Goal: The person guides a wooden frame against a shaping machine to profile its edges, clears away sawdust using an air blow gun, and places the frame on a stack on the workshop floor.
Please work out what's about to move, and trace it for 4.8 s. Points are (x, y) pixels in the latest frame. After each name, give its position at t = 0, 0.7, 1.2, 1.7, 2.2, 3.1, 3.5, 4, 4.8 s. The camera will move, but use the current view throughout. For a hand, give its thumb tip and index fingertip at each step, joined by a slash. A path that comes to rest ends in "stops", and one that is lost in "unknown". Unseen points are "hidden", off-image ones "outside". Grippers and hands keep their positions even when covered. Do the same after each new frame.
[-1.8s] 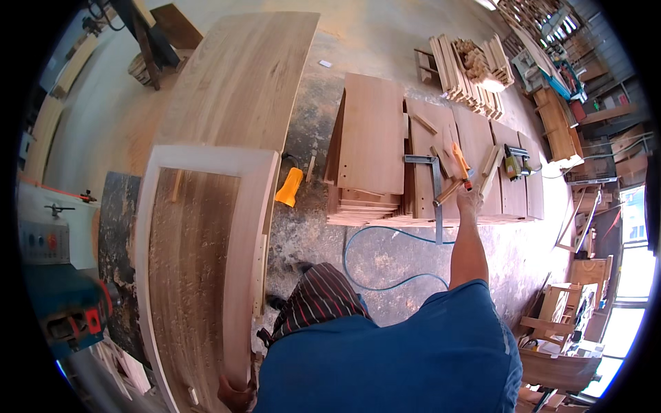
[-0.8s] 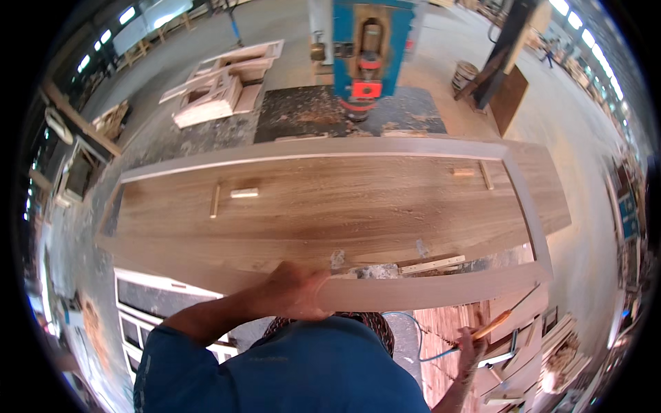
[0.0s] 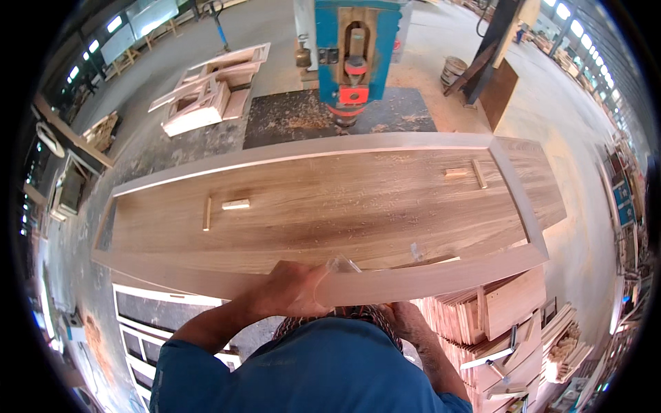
light wooden rectangular frame: (320, 217) (364, 217) (349, 220) (333, 219) (294, 224) (395, 216) stops
orange air blow gun with blue hose: (485, 303) (476, 287) (475, 291) (451, 287) (401, 298) (489, 244) (504, 288) (488, 338) (495, 331)
left hand: (333, 308)/(323, 280) (330, 307)/(320, 280) (334, 305)/(324, 275) (342, 293)/(335, 269) (330, 262)/(320, 255) (414, 275)/(421, 240) (487, 304)/(490, 294) (481, 345)/(480, 336) (487, 335)/(475, 327)
right hand: (384, 307)/(384, 299) (473, 293)/(477, 291) (473, 297)/(472, 296) (452, 299)/(453, 288) (409, 303)/(409, 295) (473, 241)/(471, 235) (534, 302)/(535, 277) (569, 338)/(566, 328) (518, 332)/(520, 329)

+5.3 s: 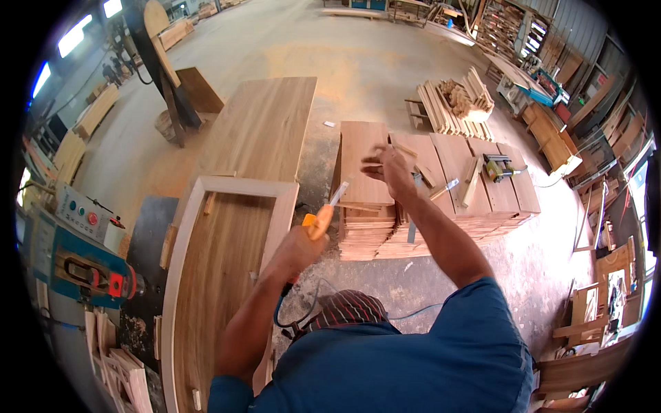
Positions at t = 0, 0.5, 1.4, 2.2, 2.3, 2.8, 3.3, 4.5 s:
light wooden rectangular frame: (222, 284) (222, 284) (222, 284) (222, 375) (222, 374) (210, 326) (215, 319) (216, 315)
orange air blow gun with blue hose: (321, 221) (310, 185) hidden hidden hidden hidden hidden hidden
left hand: (327, 247)/(317, 257) (335, 194)/(329, 184) (224, 359)/(224, 364) outside outside outside outside outside
right hand: (373, 159)/(367, 156) (336, 238)/(332, 211) (430, 167)/(433, 165) (275, 188)/(277, 170) (274, 186)/(276, 167) (261, 191)/(258, 177) (255, 191)/(257, 175) (232, 189)/(222, 175)

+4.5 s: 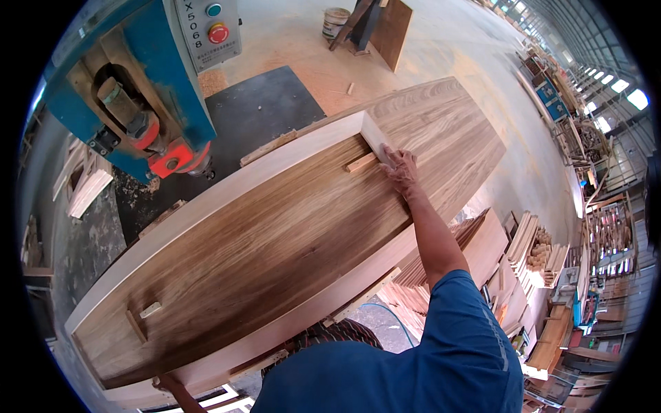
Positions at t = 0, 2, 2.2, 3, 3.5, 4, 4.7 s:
light wooden rectangular frame: (253, 263) (192, 284) (197, 279) (200, 271) (238, 245) (272, 218) (286, 204)
left hand: (154, 366)/(151, 378) (162, 374)/(158, 386) (162, 375)/(159, 384) (146, 357)/(138, 366) (182, 232)/(162, 202) stops
right hand: (382, 167)/(386, 145) (383, 151)/(384, 140) (382, 149)/(383, 138) (382, 148)/(380, 137) (381, 151)/(389, 138) (378, 120)/(387, 115) (373, 104)/(383, 104)

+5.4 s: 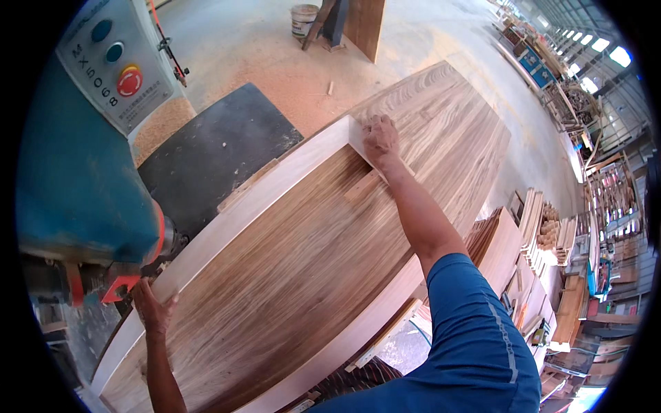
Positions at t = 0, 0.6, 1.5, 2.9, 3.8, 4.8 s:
light wooden rectangular frame: (274, 284) (246, 329) (285, 298) (255, 312) (236, 328) (257, 318)
long wooden jig board with stop blocks: (320, 237) (320, 237) (320, 237) (320, 237) (298, 286) (307, 268)
left hand: (172, 296)/(147, 278) (187, 314)/(157, 294) (175, 310)/(147, 289) (184, 306)/(156, 290) (182, 306)/(152, 284) (198, 326)/(176, 306)
right hand: (366, 125)/(372, 119) (331, 77)/(345, 53) (258, 184)/(273, 186) (255, 143)/(271, 124) (265, 168)/(277, 168) (265, 164)/(277, 165)

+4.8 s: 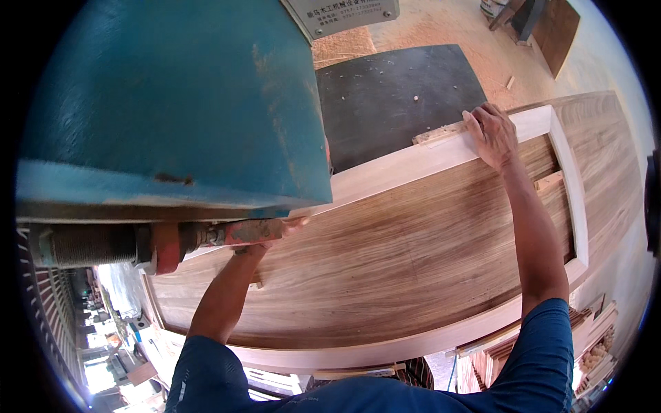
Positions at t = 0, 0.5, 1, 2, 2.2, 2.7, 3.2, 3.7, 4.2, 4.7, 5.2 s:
light wooden rectangular frame: (377, 258) (391, 262) (394, 256) (404, 222) (360, 215) (281, 178) (283, 174) (309, 219) (321, 258) (333, 275) (346, 278)
long wooden jig board with stop blocks: (434, 237) (440, 243) (444, 239) (465, 217) (422, 215) (347, 203) (347, 198) (370, 226) (382, 252) (395, 262) (410, 262)
left hand: (303, 234)/(293, 205) (301, 225)/(282, 197) (302, 225)/(278, 194) (297, 180)/(286, 150) (293, 166)/(287, 138) (282, 120)/(290, 98) (276, 119)/(282, 86) (270, 163)/(259, 129) (255, 204)/(236, 174) (262, 229)/(243, 203) (269, 232)/(245, 211)
right hand: (469, 113)/(476, 122) (469, 113)/(475, 119) (470, 113)/(477, 120) (462, 109)/(465, 118) (467, 110)/(471, 122) (464, 102)/(467, 118) (464, 97)/(468, 113) (452, 110)/(457, 120) (433, 124)/(439, 131) (434, 135)/(437, 133) (431, 136)/(438, 137)

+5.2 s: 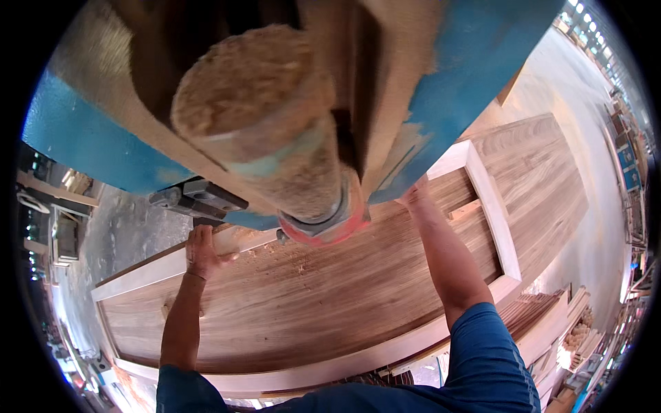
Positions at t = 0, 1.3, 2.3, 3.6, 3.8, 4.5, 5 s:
light wooden rectangular frame: (315, 289) (331, 276) (329, 275) (322, 278) (320, 278) (316, 274) (314, 261)
long wooden jig board with stop blocks: (372, 268) (375, 257) (373, 257) (363, 259) (361, 259) (359, 260) (357, 252)
left hand: (234, 253)/(212, 233) (237, 254)/(213, 230) (236, 255)/(213, 230) (239, 256)/(211, 231) (236, 256)/(211, 226) (238, 241)/(215, 211) (240, 219)/(221, 190)
right hand: (383, 161)/(388, 163) (387, 154)/(390, 154) (386, 150)/(393, 151) (385, 150)/(393, 146) (387, 148)/(393, 144) (395, 146)/(402, 145) (397, 148)/(401, 148)

